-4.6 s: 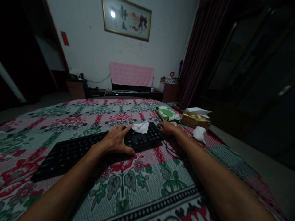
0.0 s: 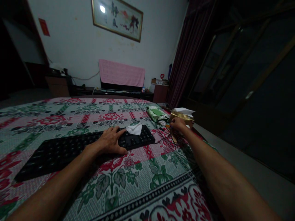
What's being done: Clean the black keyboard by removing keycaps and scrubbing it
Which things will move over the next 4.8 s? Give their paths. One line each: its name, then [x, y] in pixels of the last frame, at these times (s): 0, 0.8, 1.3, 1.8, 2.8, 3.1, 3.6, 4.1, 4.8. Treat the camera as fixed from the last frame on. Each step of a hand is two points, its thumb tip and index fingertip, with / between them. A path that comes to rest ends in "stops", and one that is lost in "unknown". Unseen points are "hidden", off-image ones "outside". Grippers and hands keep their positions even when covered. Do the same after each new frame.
black keyboard: [91, 147] [97, 146] [94, 148] [96, 147] stops
white wet wipe: [135, 129] [134, 130] [131, 131] [143, 126] [144, 127] [139, 130] [149, 124] [149, 126] [150, 127]
black keyboard cable: [168, 131] [176, 135] stops
right hand: [170, 124]/[171, 123] [140, 128]/[137, 123] [136, 131]/[132, 130] [147, 127]/[143, 125] [147, 128]/[143, 126] [143, 130]/[138, 129] [151, 125]/[147, 122] [151, 126]/[149, 126] [150, 125]/[148, 126]

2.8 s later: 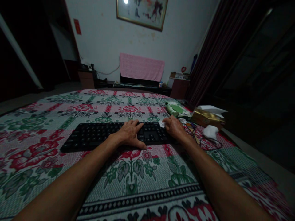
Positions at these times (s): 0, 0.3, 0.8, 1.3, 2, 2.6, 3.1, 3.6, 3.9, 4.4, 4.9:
white wet wipe: [162, 123] [157, 125] [168, 120] [168, 122] [169, 124] [173, 123] [166, 124] [163, 122] [167, 126] [164, 124] [164, 124]
left hand: [145, 148]/[144, 124] [145, 147]/[144, 123] [146, 147]/[143, 123] [146, 147]/[143, 124] [147, 146]/[144, 124] [150, 145]/[145, 123] [155, 143]/[157, 135] [152, 142]/[157, 136] stops
right hand: [166, 124]/[162, 122] [162, 126]/[157, 124] [171, 121]/[167, 118] [171, 123]/[168, 122] [170, 122]/[167, 122] [174, 123]/[171, 123] [169, 124]/[165, 123] [166, 124]/[162, 122] [168, 126]/[166, 126] [167, 126]/[163, 125] [167, 126]/[163, 124]

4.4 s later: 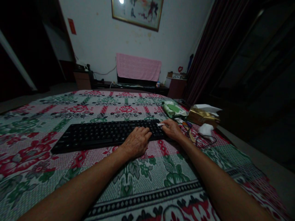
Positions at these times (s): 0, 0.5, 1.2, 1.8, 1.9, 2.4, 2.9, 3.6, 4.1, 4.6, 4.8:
white wet wipe: [160, 124] [160, 124] [161, 125] [167, 127] [168, 126] [164, 131] [163, 129] [165, 132] [166, 132] [160, 121] [157, 121]
right hand: [163, 125]/[160, 125] [163, 125]/[160, 124] [164, 127]/[160, 125] [169, 128]/[165, 127] [170, 126]/[167, 124] [167, 130]/[163, 131] [166, 130]/[162, 130] [167, 131]/[165, 132] [168, 131]/[166, 133] [165, 123]/[161, 120] [164, 126]/[157, 120]

